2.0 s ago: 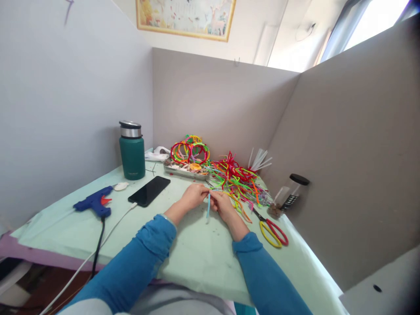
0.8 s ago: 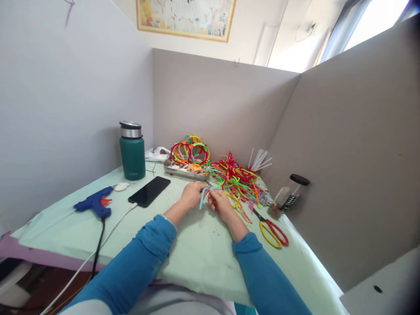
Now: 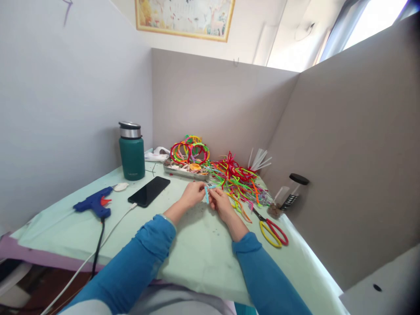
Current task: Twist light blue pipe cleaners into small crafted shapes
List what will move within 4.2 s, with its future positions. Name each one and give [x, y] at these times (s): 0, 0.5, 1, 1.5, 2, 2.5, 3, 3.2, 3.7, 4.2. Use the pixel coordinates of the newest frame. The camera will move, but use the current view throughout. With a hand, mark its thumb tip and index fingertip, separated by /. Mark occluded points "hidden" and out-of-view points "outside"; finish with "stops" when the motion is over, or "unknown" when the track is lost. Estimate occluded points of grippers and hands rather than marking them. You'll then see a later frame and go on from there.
light blue pipe cleaner: [207, 192] [204, 190] [206, 185] [208, 184] [207, 185] [210, 184] [205, 184] [205, 183] [210, 190] [211, 191]

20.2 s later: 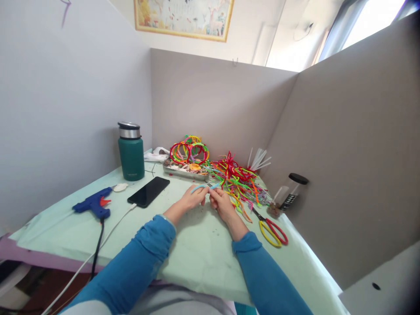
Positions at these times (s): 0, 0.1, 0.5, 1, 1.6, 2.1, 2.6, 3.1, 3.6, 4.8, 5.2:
light blue pipe cleaner: [205, 186] [205, 186] [206, 185] [206, 185] [207, 185] [208, 183] [209, 184] [212, 188] [211, 188] [212, 188] [211, 193]
left hand: [208, 188]/[203, 204] [208, 188]/[203, 204] [209, 188]/[208, 194] [209, 188]/[207, 196] [210, 189]/[207, 199] [210, 187]/[207, 193] [210, 189]/[212, 187] [209, 192]/[212, 190] [208, 191]/[210, 194] stops

